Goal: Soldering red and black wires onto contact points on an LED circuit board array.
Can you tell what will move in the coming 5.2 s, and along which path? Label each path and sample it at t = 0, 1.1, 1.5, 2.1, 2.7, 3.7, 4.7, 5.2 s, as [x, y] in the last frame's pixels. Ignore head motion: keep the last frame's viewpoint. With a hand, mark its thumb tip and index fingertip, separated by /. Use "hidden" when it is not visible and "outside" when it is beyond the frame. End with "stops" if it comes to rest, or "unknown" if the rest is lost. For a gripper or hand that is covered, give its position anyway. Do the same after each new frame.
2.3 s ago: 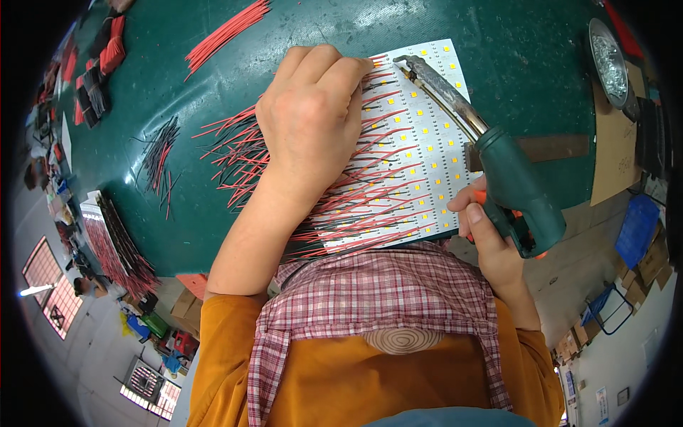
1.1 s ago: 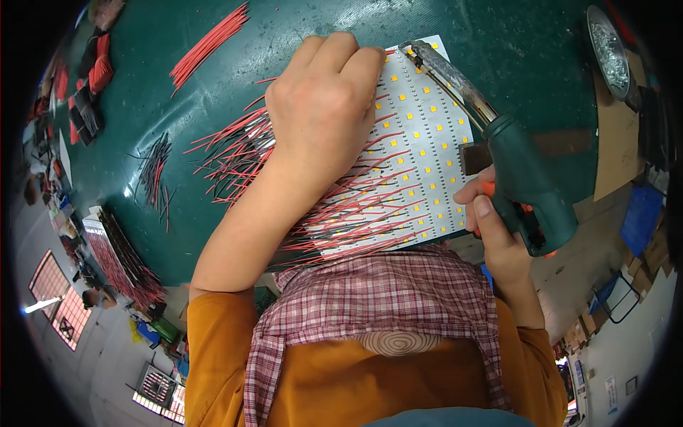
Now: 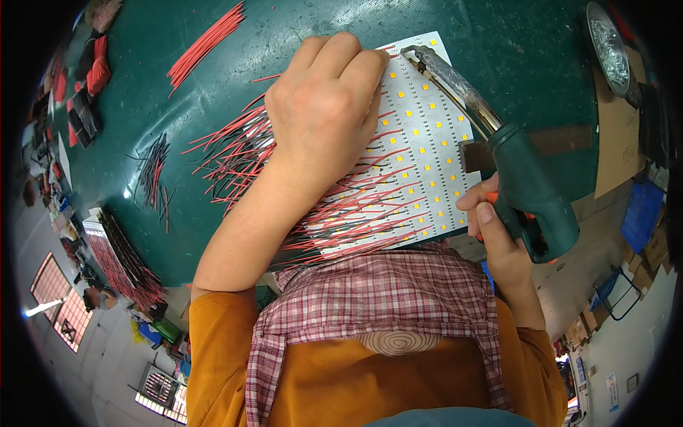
green soldering gun: [514, 158] [530, 165] [513, 149] [507, 148] [642, 167] [566, 144] [543, 155] [541, 152]
small bunch of black wires: [152, 171] [152, 171] [152, 171] [152, 171] [152, 171] [152, 133] [127, 135] [118, 139]
left hand: [367, 79]/[377, 67] [371, 87]/[384, 72] [362, 61]/[355, 53] [382, 57]/[371, 56] [379, 56]/[369, 57] [159, 135]/[152, 128] [131, 119]/[130, 117] [116, 115]/[118, 111]
right hand: [480, 202]/[470, 202] [487, 210]/[490, 180] [478, 201]/[473, 180] [473, 200]/[468, 188] [594, 181]/[600, 158] [530, 180]/[539, 152] [506, 191]/[515, 159] unknown

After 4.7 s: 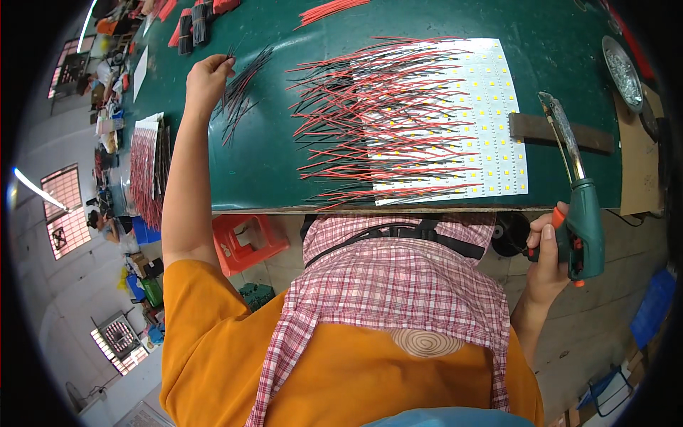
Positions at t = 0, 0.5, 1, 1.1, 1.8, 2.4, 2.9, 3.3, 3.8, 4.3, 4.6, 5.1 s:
green soldering gun: [583, 201] [582, 198] [580, 196] [582, 197] [579, 214] [549, 228] [570, 231] [525, 269] [520, 274] stops
small bunch of black wires: [227, 73] [220, 70] [233, 74] [236, 75] [211, 92] [232, 91] [285, 91] hidden hidden hidden hidden hidden
left hand: [232, 64]/[230, 62] [222, 52]/[224, 51] [232, 66]/[232, 58] [235, 69]/[238, 62] [238, 105]/[234, 111] [229, 86]/[236, 77] [263, 101]/[273, 82] [453, 187]/[462, 178] [450, 185]/[462, 174] [452, 180]/[463, 175] [451, 187]/[462, 176] [450, 187]/[459, 178]

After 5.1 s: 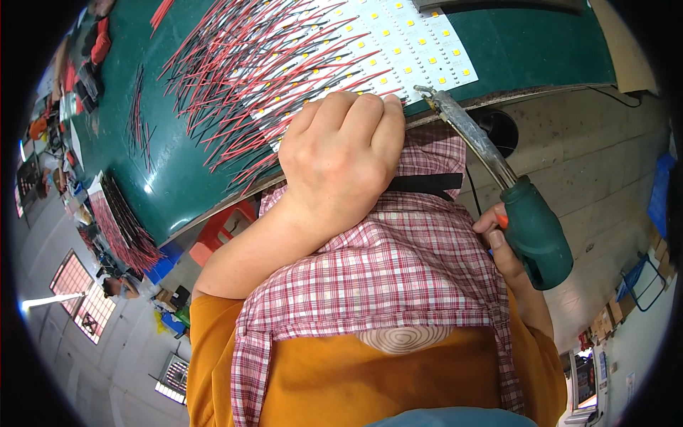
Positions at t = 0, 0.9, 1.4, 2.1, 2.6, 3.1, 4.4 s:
green soldering gun: [522, 201] [513, 192] [522, 185] [521, 181] [536, 200] [528, 209] [523, 192]
left hand: [380, 122]/[387, 105] [374, 111]/[382, 91] [366, 97]/[381, 80] [371, 100]/[378, 82] [393, 118]/[405, 102] [394, 117]/[407, 97] [350, 99]/[365, 84]
right hand: [486, 229]/[483, 224] [486, 220]/[484, 210] [485, 223]/[488, 197] [483, 218]/[479, 210] [497, 235]/[500, 206] [491, 234]/[488, 231] [491, 224]/[489, 210]

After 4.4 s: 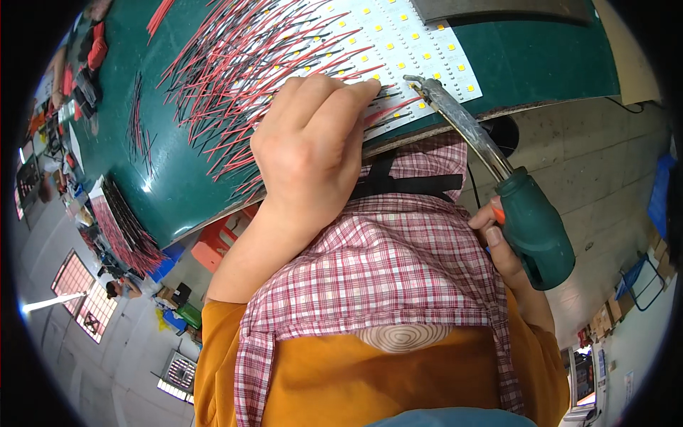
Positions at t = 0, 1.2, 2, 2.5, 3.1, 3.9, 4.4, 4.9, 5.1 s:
green soldering gun: [518, 194] [519, 177] [527, 177] [518, 171] [529, 176] [518, 161] [527, 157] [521, 157] [517, 159]
left hand: [346, 106]/[361, 92] [353, 96]/[369, 74] [359, 93]/[373, 75] [354, 83]/[366, 65] [361, 88]/[370, 70] [353, 77]/[366, 55] [352, 76]/[366, 57] [346, 65]/[361, 45] [346, 68]/[363, 45]
right hand: [485, 226]/[484, 212] [482, 222]/[483, 199] [486, 220]/[486, 191] [483, 210]/[479, 208] [486, 214]/[484, 204] [484, 201]/[478, 198] [485, 200]/[477, 187] [482, 194]/[481, 191] [484, 199]/[481, 190]

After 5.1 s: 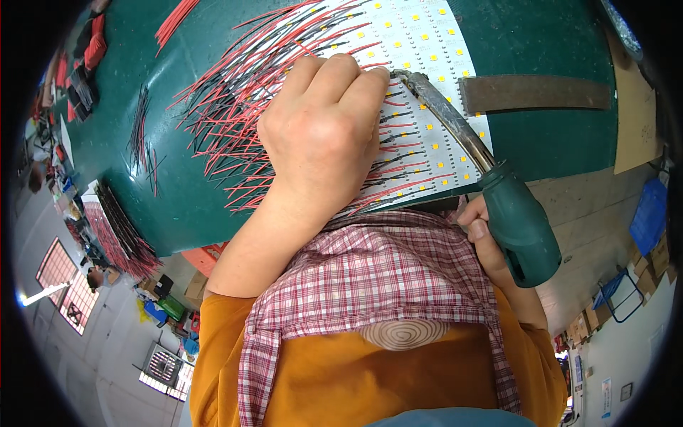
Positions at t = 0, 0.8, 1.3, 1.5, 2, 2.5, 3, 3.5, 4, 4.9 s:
green soldering gun: [503, 188] [504, 181] [514, 175] [515, 162] [503, 161] [524, 151] [537, 134] [539, 126] [523, 117] [533, 137]
left hand: [358, 97]/[376, 78] [353, 89]/[368, 70] [357, 90]/[371, 71] [355, 76]/[366, 61] [358, 60]/[367, 53] [366, 63]/[367, 61] outside [151, 107]/[149, 103] [121, 92]/[114, 73] [368, 25]/[361, 24]
right hand: [470, 221]/[467, 213] [465, 217]/[463, 204] [474, 217]/[476, 188] [471, 207]/[466, 203] [465, 205]/[463, 198] [479, 198]/[479, 166] [496, 178]/[500, 139] [494, 175]/[496, 135] [475, 170]/[477, 128] [484, 195]/[484, 178]

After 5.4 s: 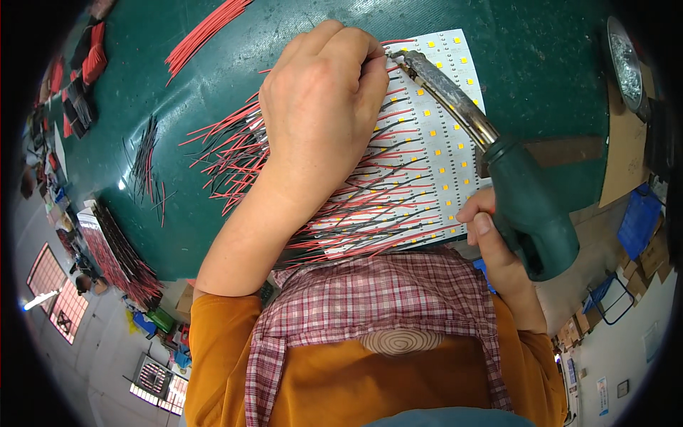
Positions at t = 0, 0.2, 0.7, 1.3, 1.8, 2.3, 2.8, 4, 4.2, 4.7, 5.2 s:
green soldering gun: [510, 164] [536, 165] [552, 171] [527, 160] [523, 159] [543, 159] [533, 177] [532, 139] [493, 114] [514, 95] [602, 145]
single black wire: [386, 56] [384, 55] [400, 51] [418, 46] [420, 45] [419, 45] [409, 44] hidden hidden hidden hidden
flat dark metal bar: [547, 152] [547, 152] [547, 152] [547, 152] [547, 152] [547, 152] [547, 152] [547, 152] [542, 128] [550, 108] [534, 107]
left hand: [369, 60]/[365, 55] [368, 58]/[363, 55] [211, 45]/[213, 36] [400, 50]/[390, 45] [402, 48]/[391, 40] [395, 48]/[387, 41] [381, 73]/[375, 67] [419, 94]/[411, 64] [417, 172]/[422, 121] [397, 161]/[398, 107] [133, 125]/[128, 116]
right hand: [469, 220]/[467, 208] [491, 214]/[495, 179] [507, 216]/[515, 179] [486, 210]/[485, 199] [488, 209]/[484, 198] [500, 209]/[506, 178] [500, 223]/[501, 194] [528, 171]/[547, 143] [512, 147]/[521, 121] [530, 130]/[535, 91] [565, 165]/[573, 145]

